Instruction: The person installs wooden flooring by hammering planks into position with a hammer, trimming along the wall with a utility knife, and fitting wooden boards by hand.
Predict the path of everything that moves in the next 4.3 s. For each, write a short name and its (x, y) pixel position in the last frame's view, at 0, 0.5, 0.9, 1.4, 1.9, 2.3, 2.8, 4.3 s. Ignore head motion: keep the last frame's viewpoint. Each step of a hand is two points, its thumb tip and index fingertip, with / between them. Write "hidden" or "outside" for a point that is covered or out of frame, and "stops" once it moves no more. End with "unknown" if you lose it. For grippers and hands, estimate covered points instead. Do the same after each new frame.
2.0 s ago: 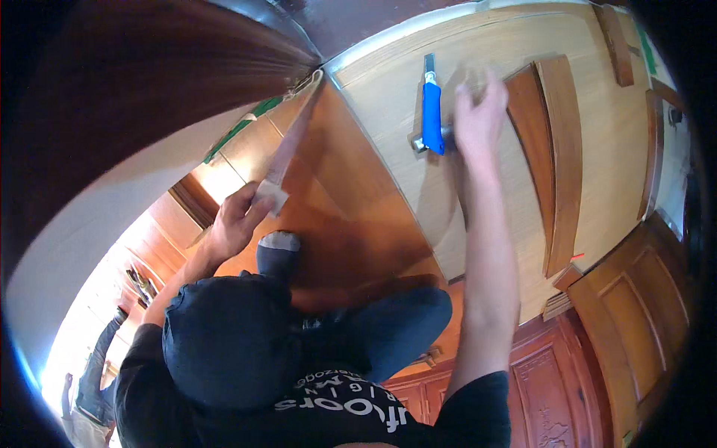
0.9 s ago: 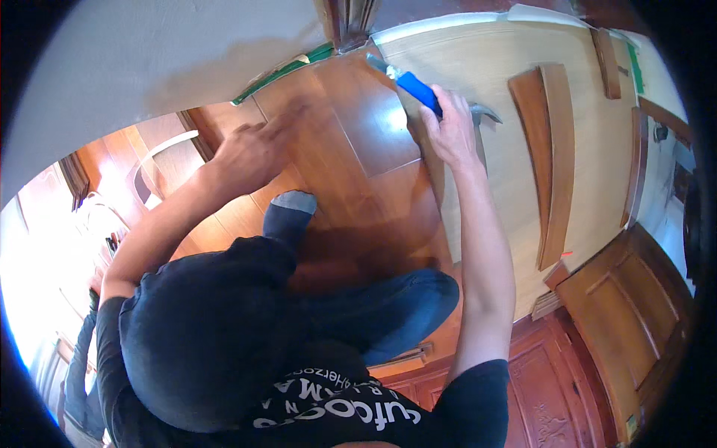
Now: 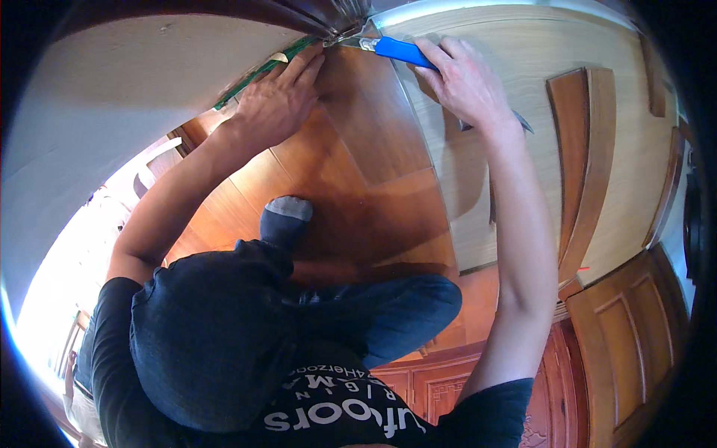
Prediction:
blue utility knife: (398, 50) (392, 44) (397, 42) (400, 41) (484, 37) (504, 71) stops
small white scrap of underlay: hidden hidden hidden hidden hidden (347, 35) (344, 41) (368, 195)
left hand: (310, 95)/(318, 58) (319, 97)/(327, 58) (317, 99)/(325, 57) (333, 88)/(340, 56) (332, 83)/(343, 54) (327, 117)/(336, 98) (284, 119)/(301, 91) (309, 88)/(320, 61)
right hand: (422, 65)/(418, 43) (417, 58)/(414, 38) (422, 57)/(418, 33) (426, 60)/(422, 37) (493, 62)/(500, 39) (465, 69)/(474, 55) (347, 38)/(355, 44) (382, 202)/(390, 196)

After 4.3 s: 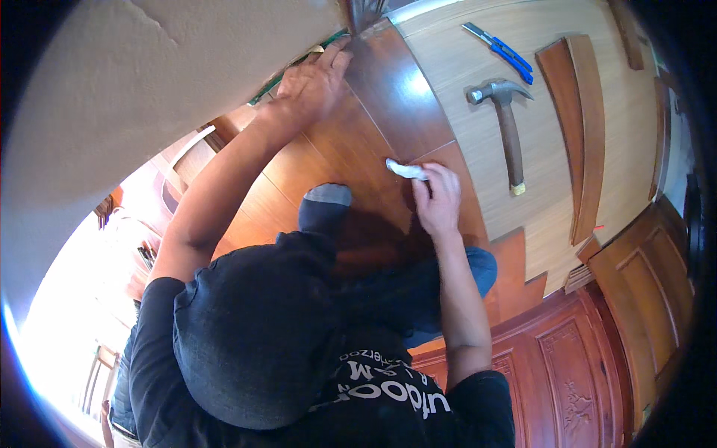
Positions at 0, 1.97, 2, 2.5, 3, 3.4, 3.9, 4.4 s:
blue utility knife: (503, 50) (378, 78) (378, 77) (365, 72) (355, 78) (385, 170) (388, 186) (403, 203)
small white scrap of underlay: (406, 170) (438, 159) (438, 159) (438, 159) (438, 159) (438, 159) (383, 195) (369, 196)
left hand: (337, 81)/(344, 56) (343, 82)/(349, 59) (342, 82)/(348, 57) (350, 85)/(351, 61) (344, 79)/(352, 54) (346, 84)/(349, 52) (340, 128)/(358, 108) (400, 102)/(417, 72)
right hand: (416, 180)/(422, 173) (385, 99)/(400, 73) (381, 96)/(396, 71) (360, 90)/(379, 67) (347, 96)/(368, 78) (387, 183)/(399, 164) (390, 184)/(393, 180) (447, 178)/(460, 164)

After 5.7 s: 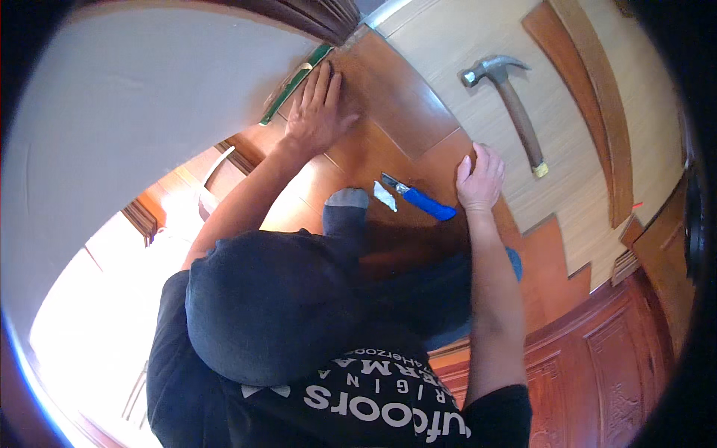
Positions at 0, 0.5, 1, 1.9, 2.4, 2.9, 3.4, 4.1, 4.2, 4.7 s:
left hand: (354, 113)/(338, 73) (344, 105)/(331, 84) (338, 115)/(325, 87) (355, 165)/(363, 134) (358, 191)/(366, 163) (330, 195)/(331, 172) (325, 195)/(326, 176) (319, 178)/(320, 173) stops
right hand: (467, 157)/(476, 142) (468, 156)/(478, 142) (466, 161)/(477, 148) (476, 149)/(486, 138) (479, 147)/(488, 136) (481, 128)/(489, 125) (484, 136)/(491, 130) stops

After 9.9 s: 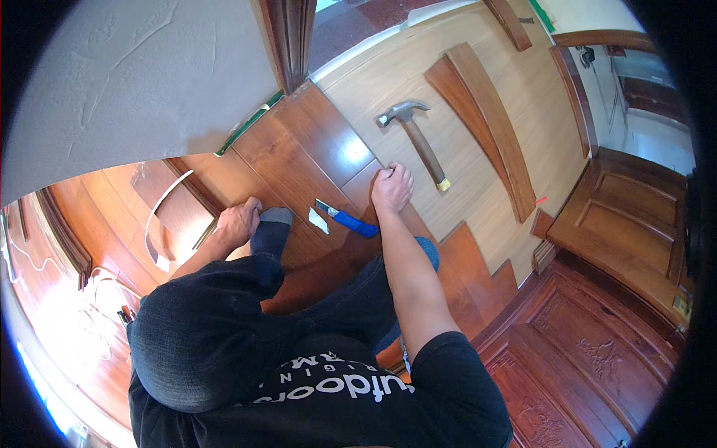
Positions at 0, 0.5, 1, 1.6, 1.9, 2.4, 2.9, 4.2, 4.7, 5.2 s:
blue utility knife: (346, 220) (346, 220) (346, 220) (346, 220) (346, 220) (342, 222) (391, 199) hidden hidden hidden
left hand: (255, 210)/(255, 207) (254, 209)/(254, 207) (251, 208)/(251, 204) (240, 210)/(243, 197) (256, 208)/(256, 204) (263, 210)/(261, 206) (267, 205)/(262, 200) (255, 197)/(253, 190) (280, 235)/(285, 228) (301, 222)/(308, 221)
right hand: (390, 169)/(393, 165) (387, 169)/(392, 166) (386, 166)/(389, 164) (365, 165)/(371, 164) (390, 165)/(395, 159) (349, 201)/(361, 191) (412, 195)/(414, 185) outside/(579, 445) (433, 256)/(439, 248) (437, 257)/(442, 249)

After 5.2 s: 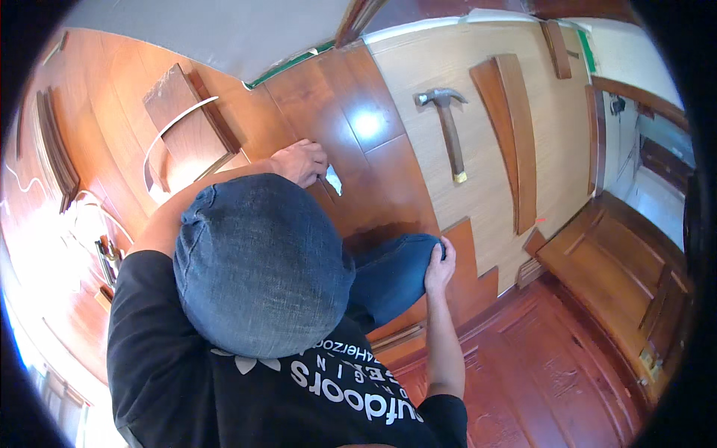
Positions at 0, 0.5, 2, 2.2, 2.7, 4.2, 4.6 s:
left hand: (314, 177)/(320, 178) (315, 179)/(322, 179) (306, 184)/(313, 181) stops
right hand: (438, 244)/(444, 237) (436, 241)/(442, 235) (301, 91)/(321, 89) (300, 87)/(320, 87) (286, 98)/(307, 91) (278, 94)/(300, 92) (282, 90)/(303, 89)

